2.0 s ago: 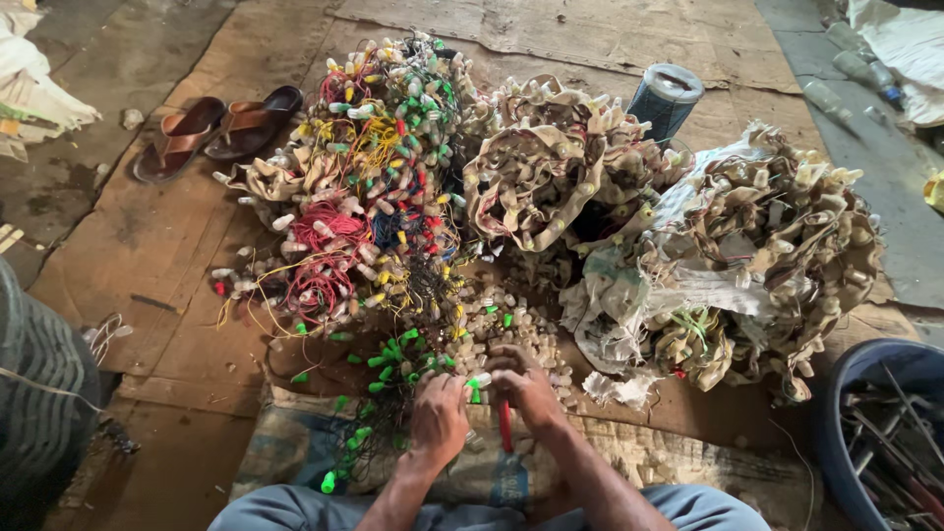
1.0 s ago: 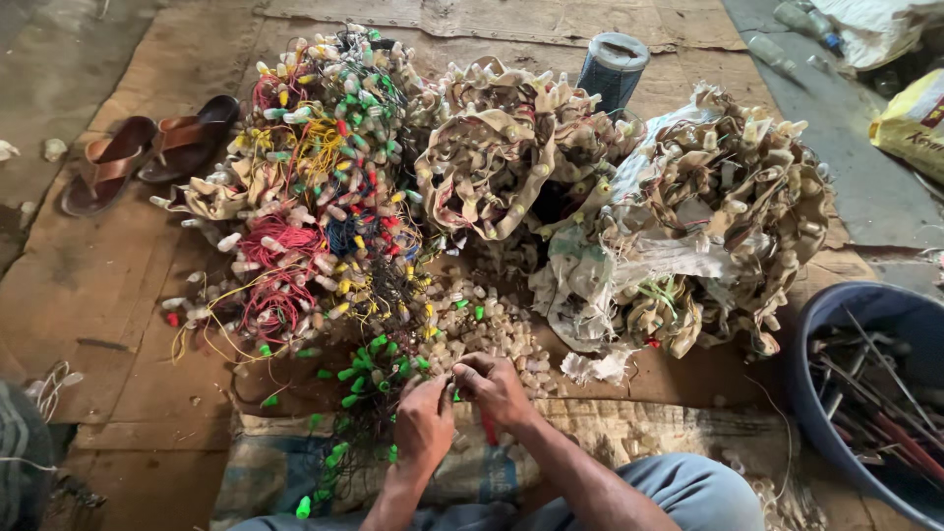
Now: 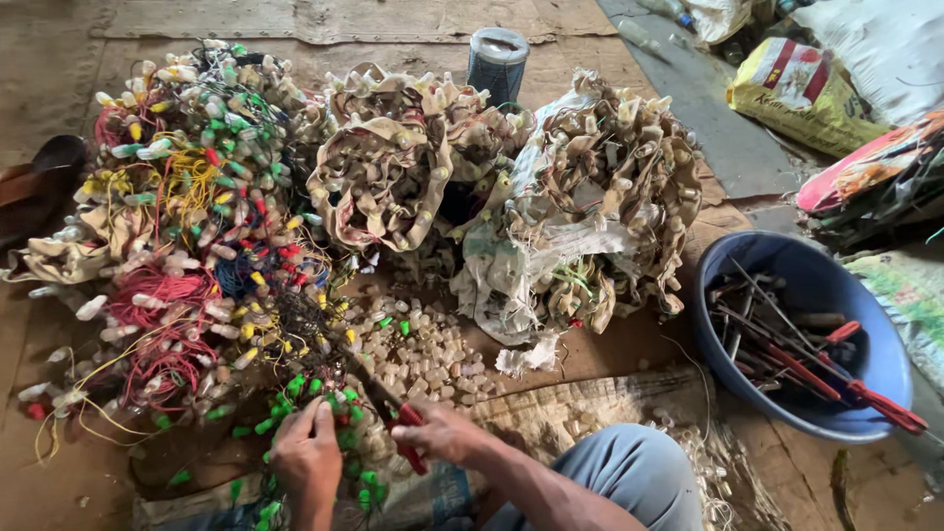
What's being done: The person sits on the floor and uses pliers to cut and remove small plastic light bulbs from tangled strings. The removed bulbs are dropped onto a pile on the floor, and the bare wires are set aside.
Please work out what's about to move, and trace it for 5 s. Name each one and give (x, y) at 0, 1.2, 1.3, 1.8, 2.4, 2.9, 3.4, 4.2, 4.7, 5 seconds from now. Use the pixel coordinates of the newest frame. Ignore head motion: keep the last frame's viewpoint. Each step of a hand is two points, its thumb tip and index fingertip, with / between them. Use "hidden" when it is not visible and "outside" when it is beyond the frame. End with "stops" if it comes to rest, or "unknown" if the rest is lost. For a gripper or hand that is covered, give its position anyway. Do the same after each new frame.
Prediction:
red-handled pliers: (386, 403) (330, 442) (331, 443) (333, 442) (344, 422) (327, 475) stops
tangled string of green lights: (307, 435) (272, 469) (273, 470) (283, 461) (269, 462) (291, 449) stops
left hand: (323, 406)/(319, 397) (304, 414)/(300, 406) (306, 414)/(300, 407) (280, 411)/(287, 405) (344, 451)/(340, 454) (364, 431)/(363, 409) (359, 434)/(358, 424) (356, 432)/(355, 412) (347, 431)/(346, 396) (355, 431)/(355, 411)
right hand: (401, 433)/(407, 434) (387, 461)/(387, 447) (391, 463)/(384, 449) (379, 421)/(394, 439) (394, 412)/(413, 415) (361, 420)/(359, 415) (380, 419)/(360, 409) (395, 408)/(374, 386) (370, 424)/(359, 411) (374, 412)/(371, 412)

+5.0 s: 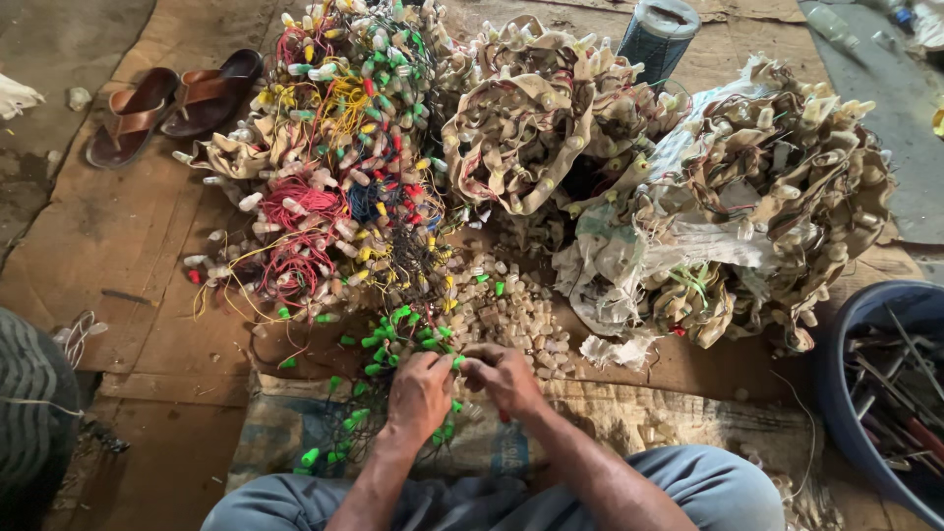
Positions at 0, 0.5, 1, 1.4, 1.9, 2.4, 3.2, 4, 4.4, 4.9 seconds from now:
red-handled pliers: (503, 404) (503, 404) (503, 404) (463, 384) (423, 402) (426, 390) (435, 387) (446, 378) (451, 377) (455, 395)
left hand: (448, 375)/(452, 356) (453, 378)/(453, 345) (450, 356)/(445, 354) (423, 345)/(419, 343) (413, 345)/(410, 344) stops
right hand: (467, 363)/(463, 362) (469, 355)/(465, 354) (514, 372)/(524, 373) (484, 373)/(480, 368) (490, 418)/(485, 401) (483, 414)/(477, 396) (469, 399)/(466, 391) (472, 394)/(479, 379) (478, 392)/(469, 368) (459, 388)/(453, 408)

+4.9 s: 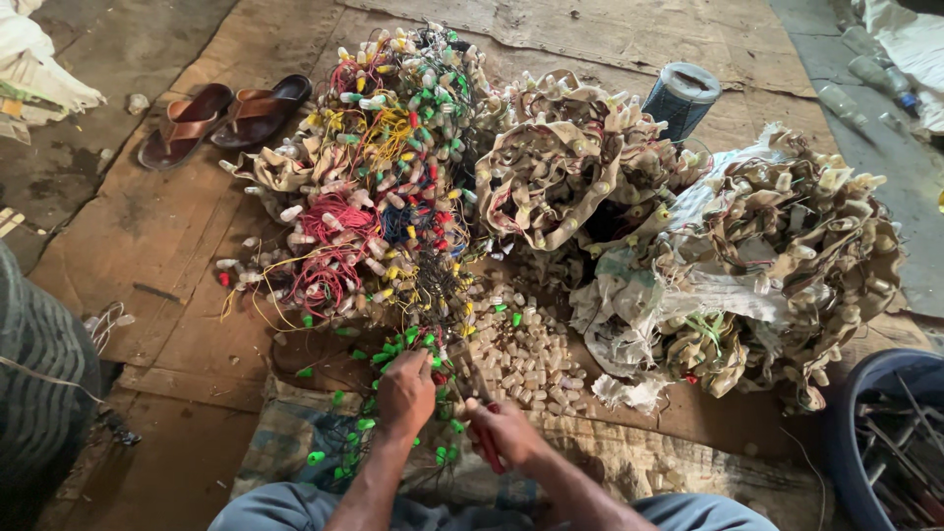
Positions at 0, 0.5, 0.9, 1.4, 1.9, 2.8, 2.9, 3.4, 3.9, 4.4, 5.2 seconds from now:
red-handled pliers: (475, 406) (510, 378) (513, 404) stops
tangled string of green lights: (395, 392) (396, 384) (378, 369) (403, 393) (410, 393) (405, 403) (406, 397) (410, 374) (403, 369) (396, 367) (408, 371)
left hand: (428, 358)/(427, 352) (343, 336)/(356, 336) (282, 324)/(301, 321) (265, 317)/(281, 315) (431, 368)/(435, 324) (443, 360)/(443, 342) (442, 369)/(440, 345) (434, 366)/(439, 351) (439, 362)/(437, 350) (440, 360)/(442, 343) (446, 354)/(443, 347)
right hand: (472, 404)/(463, 424) (504, 386)/(515, 386) (495, 376)/(507, 349) (466, 371)/(459, 347) (461, 357)/(448, 348) (460, 349)/(463, 355) (454, 342)/(451, 353) (464, 350)/(464, 338) (459, 338)/(454, 351) (463, 355)/(452, 342) (492, 341)/(487, 315)

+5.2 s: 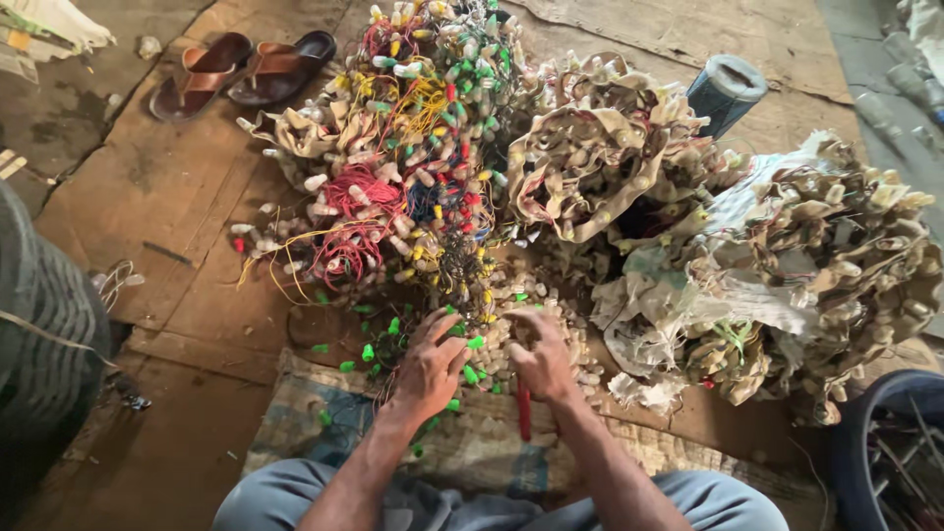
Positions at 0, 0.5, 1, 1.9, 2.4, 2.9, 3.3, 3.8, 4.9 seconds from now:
red-handled pliers: (524, 398) (524, 398) (524, 398) (530, 355) (486, 374) (486, 369) (484, 367) (509, 360) (513, 401)
tangled string of green lights: (425, 366) (426, 361) (416, 364) (413, 366) (404, 365) (404, 363) (406, 363) (407, 375) (417, 368)
left hand: (465, 351)/(462, 344) (464, 358)/(461, 335) (469, 345)/(465, 334) (453, 327)/(449, 319) (447, 326)/(443, 319) (455, 337)/(453, 325) (458, 334)/(455, 321) (343, 311)/(339, 295) (478, 385)/(479, 363)
right hand: (513, 341)/(510, 314) (508, 326)/(502, 326) (522, 347)/(529, 342) (515, 388)/(513, 377) (509, 422)/(508, 414) (499, 395)/(497, 393) (473, 388)/(486, 419) (500, 379)/(495, 385) (490, 352)/(491, 372)

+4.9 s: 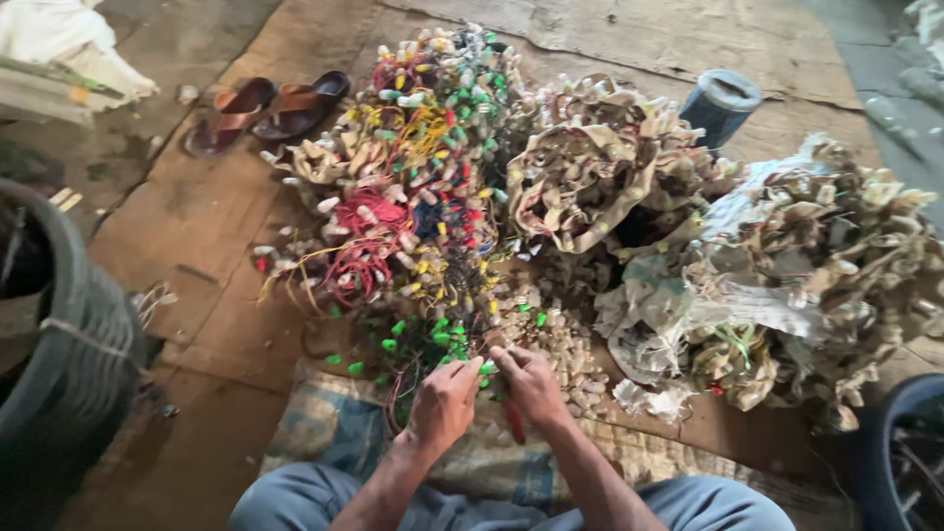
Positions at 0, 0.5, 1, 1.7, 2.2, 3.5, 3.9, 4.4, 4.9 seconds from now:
red-handled pliers: (512, 410) (512, 410) (512, 410) (512, 410) (512, 410) (485, 367) (484, 365) (506, 366) (539, 354)
left hand: (480, 379)/(481, 359) (481, 360)/(479, 351) (480, 357)/(478, 348) (471, 355)/(465, 326) (464, 337)/(462, 333) (444, 325)/(442, 319) (448, 328)/(445, 321) (440, 321)/(438, 317) (417, 366)/(411, 322)
right hand: (493, 350)/(495, 371) (498, 356)/(494, 352) (500, 351)/(495, 356) (513, 337)/(505, 331) (543, 379)/(544, 383) (504, 414)/(499, 405) (499, 402)/(502, 382) (497, 376)/(492, 389) (541, 367)/(542, 370)

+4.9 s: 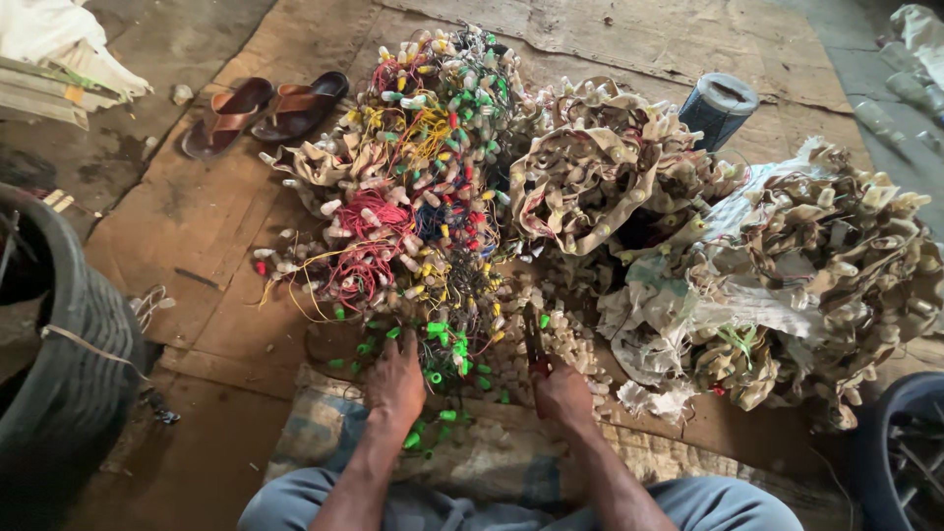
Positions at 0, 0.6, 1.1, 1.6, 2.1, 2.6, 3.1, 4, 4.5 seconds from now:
red-handled pliers: (537, 358) (544, 418) (544, 418) (544, 418) (544, 418) hidden hidden hidden hidden
tangled string of green lights: (435, 369) (400, 326) (446, 361) (405, 379) (414, 389) (395, 377) (394, 371) stops
left hand: (414, 372)/(407, 327) (391, 333)/(394, 313) (437, 363)/(444, 338) (365, 371)/(365, 364) (391, 346)/(397, 341) (474, 372)/(471, 360) (473, 370)/(471, 363) (468, 366)/(467, 356) (472, 368)/(474, 355)
right hand: (539, 372)/(540, 374) (518, 354)/(518, 335) (507, 357)/(507, 354) (546, 332)/(534, 328) (511, 347)/(503, 352) (491, 362)/(481, 360) (497, 353)/(486, 364) (500, 350)/(496, 350) (495, 355)/(492, 355)

